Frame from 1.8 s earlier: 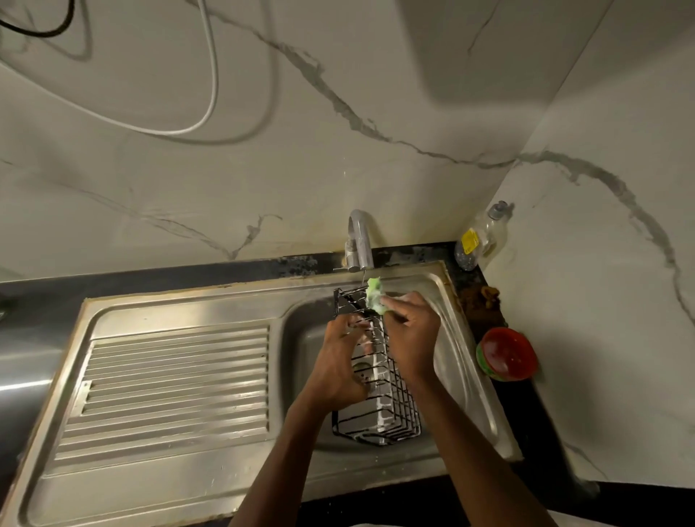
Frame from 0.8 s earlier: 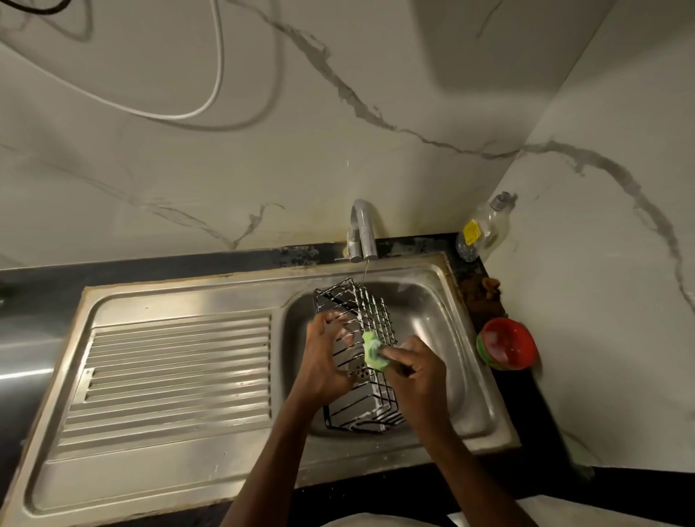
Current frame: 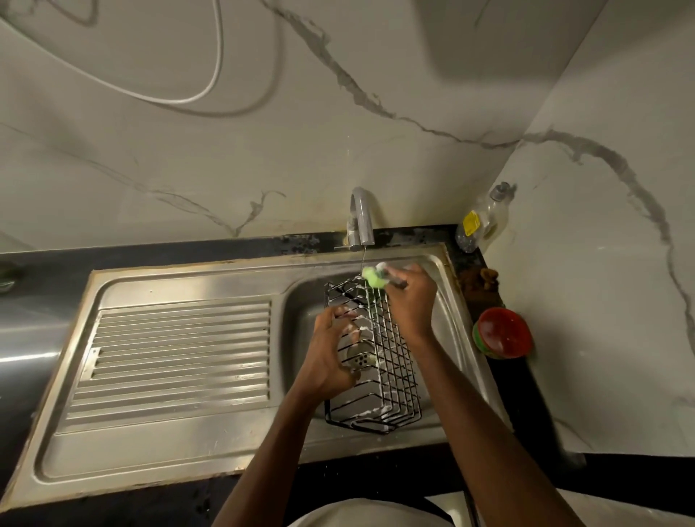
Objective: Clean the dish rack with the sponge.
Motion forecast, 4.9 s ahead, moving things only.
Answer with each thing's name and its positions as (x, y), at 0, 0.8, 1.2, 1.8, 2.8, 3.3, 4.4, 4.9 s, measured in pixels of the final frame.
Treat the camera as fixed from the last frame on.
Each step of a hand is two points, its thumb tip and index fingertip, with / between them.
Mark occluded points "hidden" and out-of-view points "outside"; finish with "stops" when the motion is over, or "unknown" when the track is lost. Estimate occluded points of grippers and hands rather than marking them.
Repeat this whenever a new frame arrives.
black wire dish rack: (371, 356) (356, 347) (357, 353) (343, 345) (349, 332) (355, 336) (327, 316) (334, 320)
green sponge: (375, 277) (374, 290) (404, 315) (385, 316) (358, 313) (391, 285) (386, 357) (498, 324)
left hand: (361, 368)/(361, 331) (344, 352)/(338, 315) (319, 319)/(335, 314) (326, 348)/(333, 335) (333, 329)/(348, 344) (331, 337)/(347, 357) (317, 349)/(335, 345) (322, 351)/(346, 353)
right hand: (388, 284)/(389, 267) (382, 299)/(383, 287) (414, 320)/(413, 304) (399, 330)/(393, 314) (367, 319)/(361, 311) (406, 296)/(401, 275) (395, 358)/(391, 358) (509, 330)/(513, 322)

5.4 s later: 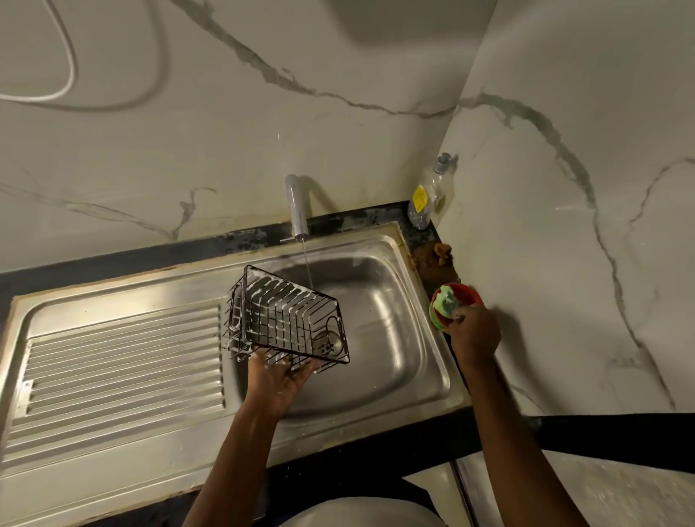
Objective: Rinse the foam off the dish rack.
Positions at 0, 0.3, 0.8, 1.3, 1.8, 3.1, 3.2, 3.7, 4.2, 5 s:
black wire dish rack: (286, 317) (284, 318) (273, 322) (285, 311) (292, 302) (295, 297) (296, 295) (292, 295) (289, 291) (299, 296)
left hand: (266, 350)/(296, 349) (272, 345)/(295, 344) (266, 339)/(286, 346) (279, 327)/(289, 342) (282, 318)/(291, 336) (294, 296)/(296, 312) (295, 295)/(296, 310) (284, 294)/(285, 310) (282, 290)/(282, 308) (294, 294)/(291, 310)
right hand: (454, 322)/(457, 316) (431, 301)/(429, 293) (296, 247)/(292, 244) (299, 255)/(297, 252) (303, 265)/(297, 257) (296, 257)/(296, 249) (295, 250)/(294, 242) (272, 239)/(274, 250) (295, 234)/(291, 232) (281, 252)/(287, 247)

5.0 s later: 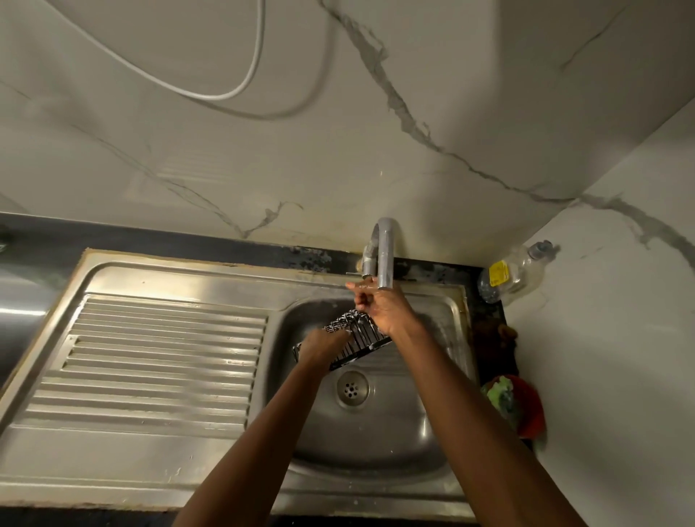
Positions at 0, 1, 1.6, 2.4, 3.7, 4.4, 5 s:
black wire dish rack: (352, 338) (376, 335) (378, 340) (390, 362) (387, 347) (376, 343) (376, 345)
left hand: (347, 334)/(339, 348) (383, 302)/(368, 310) (372, 293)/(367, 301) (396, 287)/(391, 287) (373, 269)/(380, 272) (375, 297)/(372, 302) (374, 307)/(372, 309)
right hand: (351, 291)/(359, 287) (403, 316)/(402, 293) (387, 306)/(392, 292) (392, 318)/(393, 317) (389, 307)/(393, 304) (372, 304)/(382, 298) (398, 293)/(399, 296)

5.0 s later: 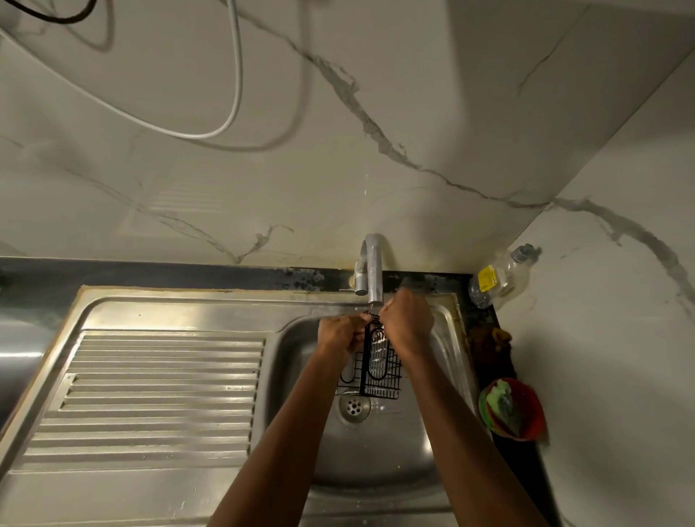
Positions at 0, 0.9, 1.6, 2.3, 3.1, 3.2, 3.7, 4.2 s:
black wire dish rack: (372, 359) (375, 367) (384, 365) (381, 351) (370, 362) (375, 364) (376, 361) (340, 350)
left hand: (367, 322)/(366, 323) (369, 326)/(368, 328) (368, 318)/(373, 321) (363, 299)/(370, 308) (365, 311)/(361, 314) (367, 311)/(366, 313) (381, 302)/(378, 307) (330, 306)/(332, 315)
right hand: (390, 305)/(391, 309) (375, 319)/(373, 314) (388, 319)/(390, 311) (386, 315)/(397, 297) (391, 302)/(404, 317) (397, 306)/(408, 320) (413, 319)/(415, 324) (358, 310)/(360, 313)

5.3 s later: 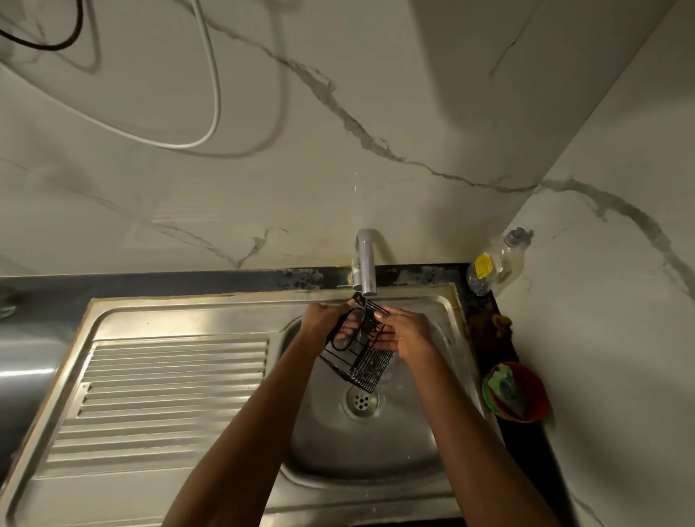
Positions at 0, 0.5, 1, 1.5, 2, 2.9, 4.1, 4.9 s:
black wire dish rack: (358, 346) (350, 355) (348, 361) (363, 343) (360, 336) (357, 333) (344, 357) (350, 350)
left hand: (353, 302)/(355, 315) (338, 309)/(347, 320) (325, 312)/(337, 322) (336, 293)/(343, 308) (328, 296)/(324, 309) (337, 284)/(343, 298) (320, 293)/(333, 312) (320, 298)/(337, 309)
right hand: (376, 320)/(379, 312) (363, 305)/(371, 307) (355, 296)/(353, 296) (370, 289)/(368, 287) (400, 293)/(401, 293) (351, 306)/(352, 292) (333, 287)/(335, 301) (326, 295)/(333, 314)

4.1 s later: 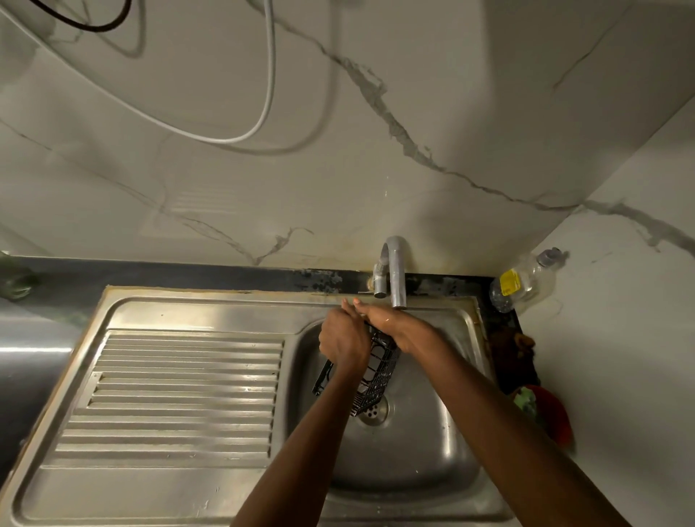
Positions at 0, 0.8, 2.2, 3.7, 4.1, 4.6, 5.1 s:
black wire dish rack: (364, 369) (370, 362) (360, 378) (410, 377) (410, 382) (398, 362) (380, 365)
left hand: (344, 301)/(355, 322) (342, 305)/(359, 318) (344, 317)/(353, 333) (404, 294)/(390, 302) (423, 302)/(408, 307) (383, 306)/(382, 322) (362, 306)/(369, 318)
right hand: (358, 296)/(356, 309) (348, 302)/(354, 323) (340, 318)/(345, 340) (449, 379)/(449, 391) (447, 398)/(434, 410) (437, 374)/(432, 383) (380, 303)/(386, 299)

